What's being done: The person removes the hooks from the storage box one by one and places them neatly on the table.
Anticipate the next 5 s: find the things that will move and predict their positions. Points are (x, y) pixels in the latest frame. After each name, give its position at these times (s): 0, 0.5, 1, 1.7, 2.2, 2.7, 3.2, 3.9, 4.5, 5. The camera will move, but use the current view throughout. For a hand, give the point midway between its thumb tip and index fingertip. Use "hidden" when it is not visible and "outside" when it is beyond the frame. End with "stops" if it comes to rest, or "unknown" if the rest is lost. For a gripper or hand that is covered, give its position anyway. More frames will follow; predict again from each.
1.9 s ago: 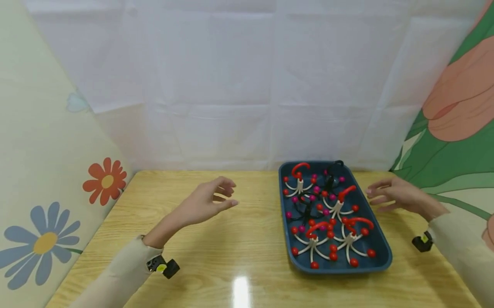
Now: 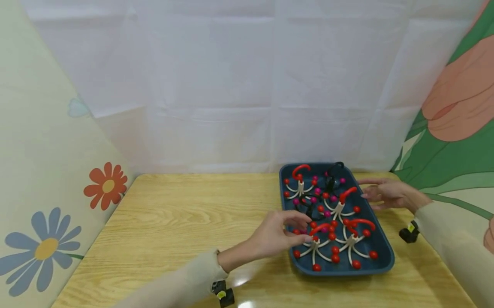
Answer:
cream and red multi-prong hook: (315, 244) (315, 244) (315, 243) (315, 244) (316, 241) (317, 233) (309, 225) (278, 202) (259, 192) (255, 185)
left hand: (296, 230) (297, 233) (298, 233) (299, 231) (298, 226) (297, 218) (285, 206) (253, 186) (236, 176) (234, 169)

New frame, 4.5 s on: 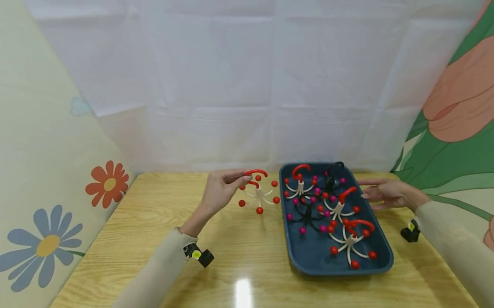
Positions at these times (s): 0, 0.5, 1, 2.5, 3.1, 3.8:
cream and red multi-prong hook: (259, 192) (254, 184) (253, 183) (252, 183) (253, 183) hidden
left hand: (235, 175) (233, 168) (232, 166) (231, 166) (235, 162) (265, 176)

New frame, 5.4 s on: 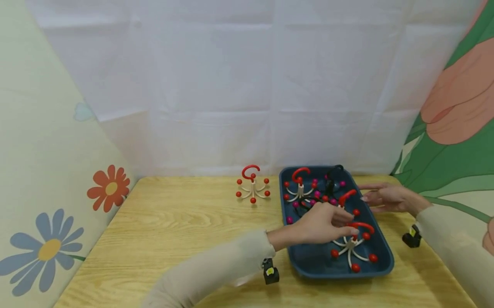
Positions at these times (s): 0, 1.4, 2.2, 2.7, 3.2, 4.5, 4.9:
cream and red multi-prong hook: (351, 243) (351, 243) (350, 243) (352, 232) (347, 217) (261, 190) (239, 191)
left hand: (338, 224) (341, 228) (339, 227) (337, 214) (326, 197) (234, 173) (212, 175)

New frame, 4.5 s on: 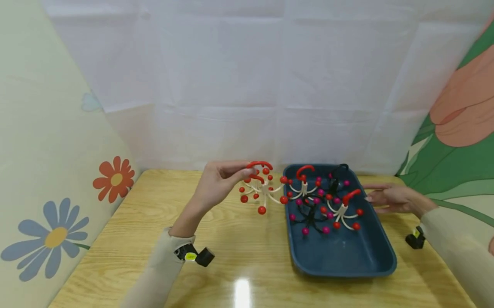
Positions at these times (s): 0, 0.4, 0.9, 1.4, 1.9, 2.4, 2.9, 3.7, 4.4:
cream and red multi-prong hook: (265, 187) (242, 187) (226, 180) stops
left hand: (238, 169) (216, 170) (202, 164) (202, 162) (202, 164) (202, 163) (201, 160) (224, 159) (267, 175)

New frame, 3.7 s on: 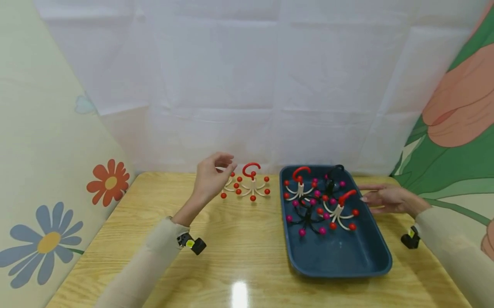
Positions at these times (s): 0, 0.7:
left hand: (220, 161) (264, 176)

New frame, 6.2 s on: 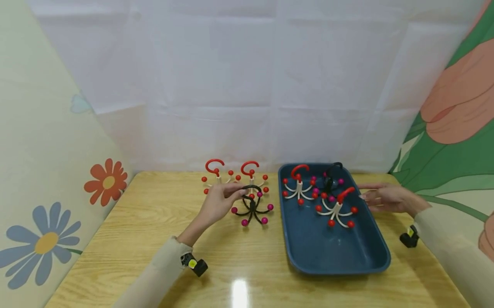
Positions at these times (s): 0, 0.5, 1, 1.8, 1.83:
left hand: (231, 189) (231, 189) (233, 189) (249, 178) (249, 178)

